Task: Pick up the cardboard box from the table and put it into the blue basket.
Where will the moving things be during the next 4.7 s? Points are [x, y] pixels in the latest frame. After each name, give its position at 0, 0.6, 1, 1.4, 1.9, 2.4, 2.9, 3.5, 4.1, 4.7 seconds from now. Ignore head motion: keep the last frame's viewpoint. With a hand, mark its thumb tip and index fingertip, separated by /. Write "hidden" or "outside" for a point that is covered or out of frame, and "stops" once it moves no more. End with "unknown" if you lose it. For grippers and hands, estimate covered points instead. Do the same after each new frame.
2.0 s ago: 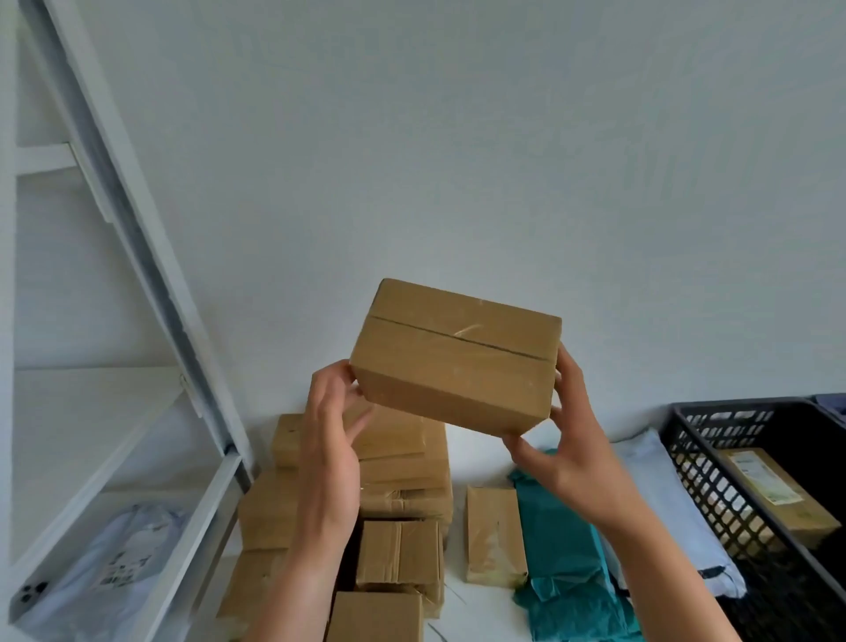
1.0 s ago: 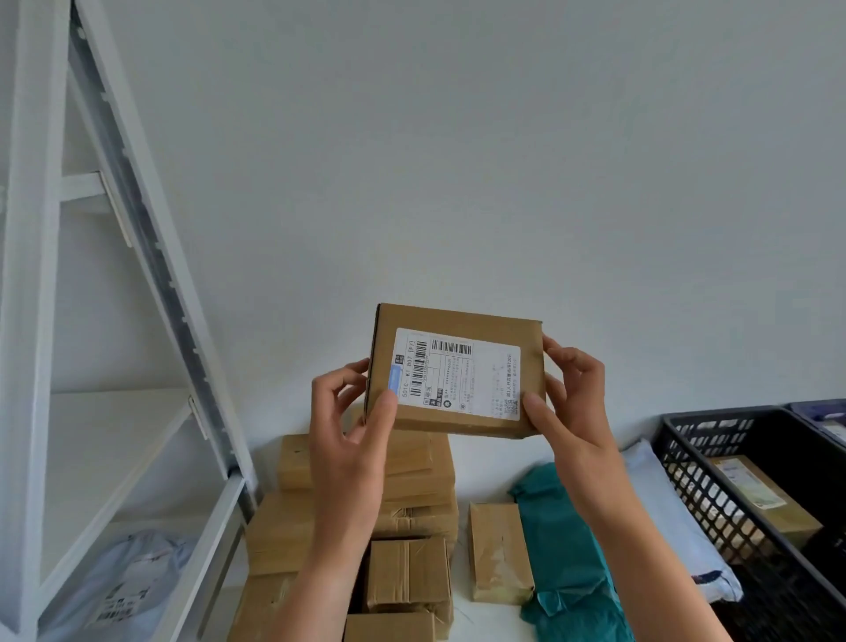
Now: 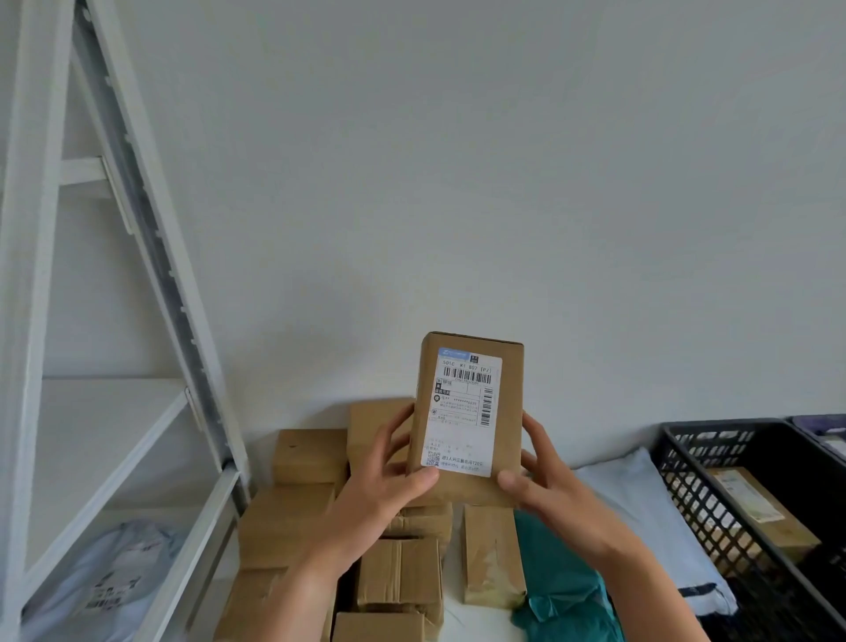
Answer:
cardboard box with blue-marked shipping label: [468, 417] [487, 365] [490, 359] [447, 377] [446, 411] [602, 515] outside outside outside outside
left hand: [445, 472]/[423, 405] [437, 450]/[419, 363] [434, 449]/[417, 358] [427, 442]/[406, 374] [476, 466]/[403, 411] [532, 489]/[536, 474] outside outside outside outside
right hand: [494, 472]/[506, 403] [515, 452]/[530, 351] [514, 452]/[529, 348] [470, 435]/[486, 360] [465, 460]/[486, 429] [678, 557]/[655, 529] outside outside outside outside

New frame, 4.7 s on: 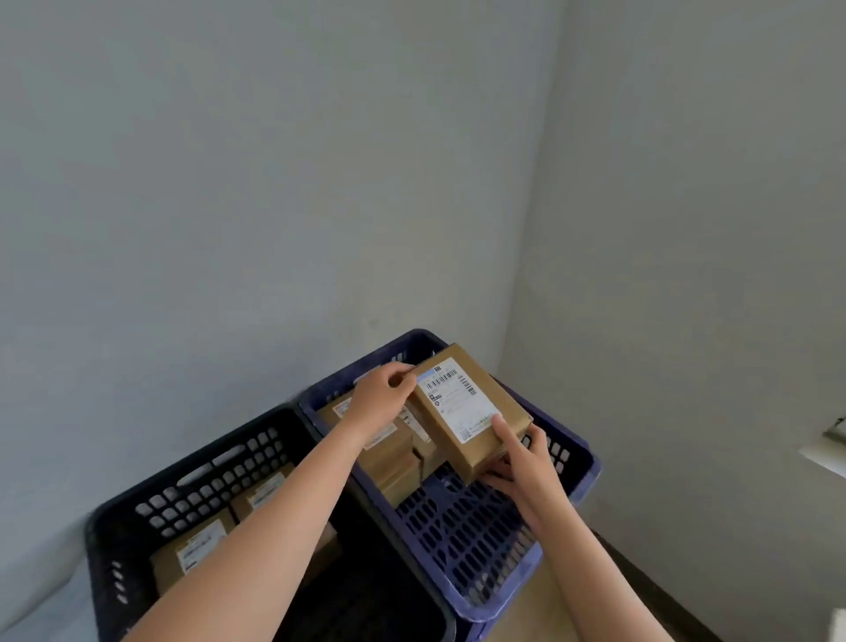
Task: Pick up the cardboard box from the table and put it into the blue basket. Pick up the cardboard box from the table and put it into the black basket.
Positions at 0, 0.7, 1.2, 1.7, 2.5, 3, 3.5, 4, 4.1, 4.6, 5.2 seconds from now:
cardboard box with blue-marked shipping label: [465, 408] [421, 398] [409, 395] [408, 400] [408, 400] [408, 400] hidden hidden hidden hidden hidden
left hand: [415, 374]/[418, 369] [396, 392]/[383, 382] [397, 399]/[377, 383] [409, 317]/[403, 308] [271, 424]/[265, 412] outside unknown
right hand: [490, 421]/[509, 418] [443, 391]/[450, 411] [423, 397]/[439, 410] [462, 320]/[447, 316] [397, 352]/[375, 356] [120, 512]/[85, 519] unknown

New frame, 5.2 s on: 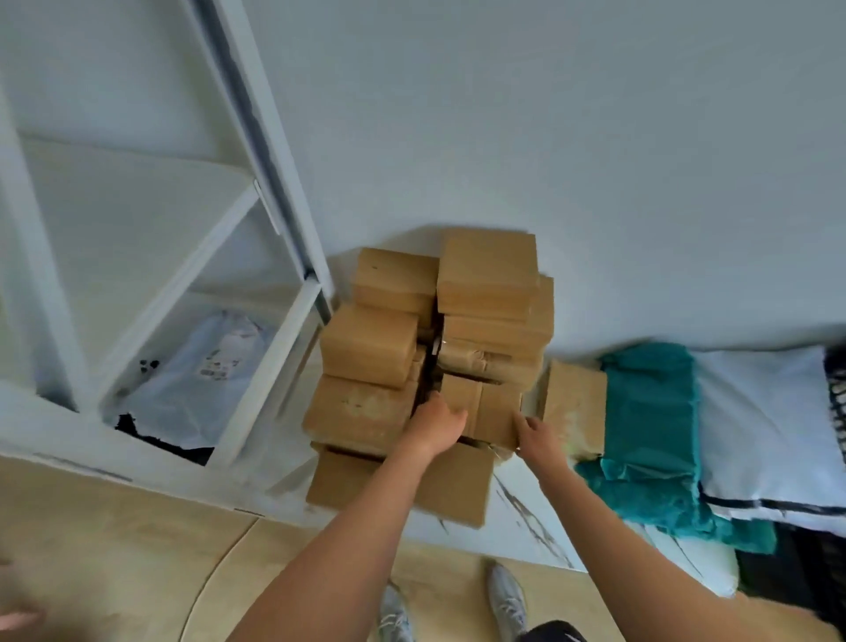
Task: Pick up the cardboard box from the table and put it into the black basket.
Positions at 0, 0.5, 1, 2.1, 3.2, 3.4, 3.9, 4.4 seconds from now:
smooth cardboard box with blue-marked shipping label: [502, 327] [502, 327] [502, 327] [502, 327] [601, 181] [610, 177] [544, 201] [554, 218]
small taped cardboard box: [480, 410] [537, 392] [492, 402] [474, 450] stops
plain cardboard box: [488, 273] [488, 273] [488, 273] [475, 399] stops
left hand: [462, 406]/[433, 388] [491, 374]/[487, 399] [468, 406]/[455, 386] [441, 391]/[432, 392] [510, 201]/[502, 147] [516, 189]/[509, 129] [532, 212]/[495, 162] [559, 216]/[508, 148]
right hand: [515, 415]/[510, 427] [581, 381]/[593, 398] [527, 414]/[530, 412] [513, 401]/[523, 401] [713, 218]/[721, 206] [706, 230]/[750, 178] [610, 291]/[656, 255] [622, 268]/[665, 223]

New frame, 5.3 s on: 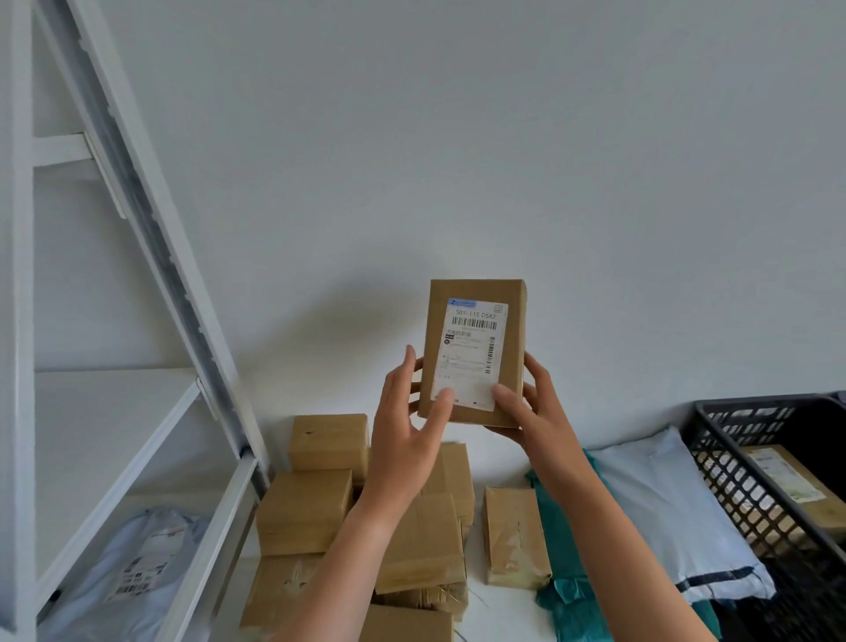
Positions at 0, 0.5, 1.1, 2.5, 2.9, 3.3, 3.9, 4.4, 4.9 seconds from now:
smooth cardboard box with blue-marked shipping label: [473, 351] [474, 366] [495, 326] [576, 439] outside outside outside outside outside
left hand: [450, 388]/[418, 346] [412, 366]/[430, 337] [413, 344]/[433, 307] [524, 415]/[526, 417] [766, 476]/[745, 479] outside outside outside/[831, 466] [845, 462]/[812, 450]
right hand: [492, 387]/[516, 346] [526, 364]/[495, 348] [567, 348]/[538, 304] [673, 477]/[669, 470] outside outside outside outside outside

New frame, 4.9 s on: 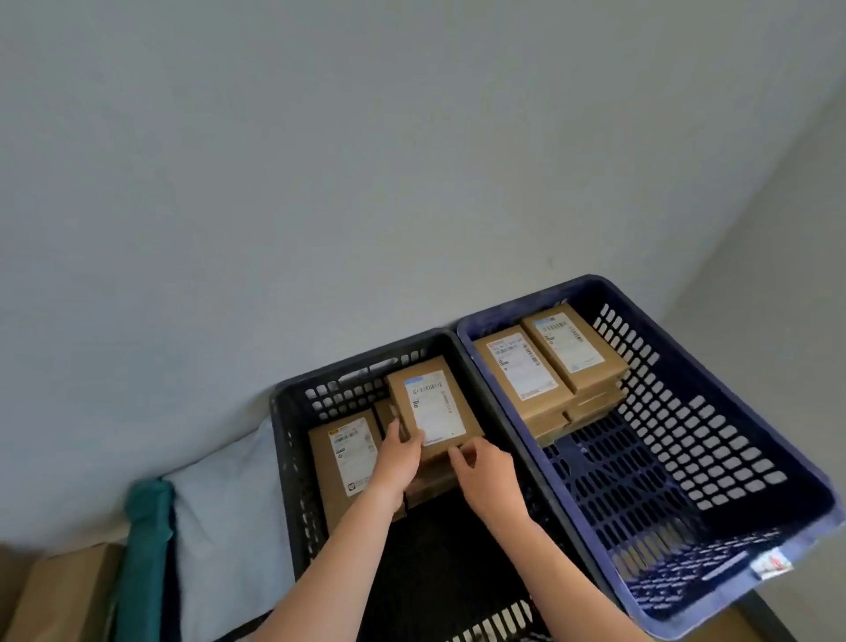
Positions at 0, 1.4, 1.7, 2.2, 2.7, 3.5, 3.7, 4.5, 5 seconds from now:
left hand: [420, 430]/[409, 412] [251, 443]/[265, 402] outside unknown
right hand: [452, 449]/[459, 451] [402, 384]/[390, 360] [162, 485]/[158, 447] outside outside outside outside unknown

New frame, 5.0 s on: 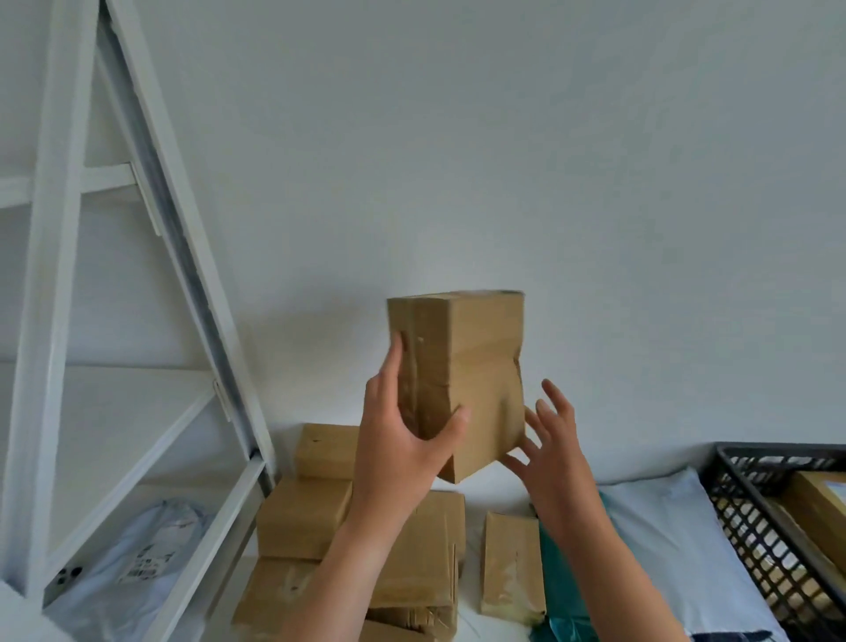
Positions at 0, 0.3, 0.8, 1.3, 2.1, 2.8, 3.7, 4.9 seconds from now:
creased cardboard box with red-marked label: [459, 381] [486, 387] [433, 400] [470, 361] [487, 432] [481, 372] [502, 307] [411, 420]
left hand: [473, 408]/[401, 333] [450, 395]/[417, 342] [356, 384]/[408, 393] [414, 372]/[412, 381] [476, 387]/[464, 316] [445, 421]/[426, 367] [444, 391]/[407, 304] [326, 420]/[340, 419]
right hand: [529, 403]/[532, 374] [534, 393]/[540, 360] [519, 425]/[494, 377] [540, 343]/[532, 364] [502, 423]/[504, 358] [526, 418]/[534, 359] [549, 394]/[549, 303] [468, 431]/[472, 405]

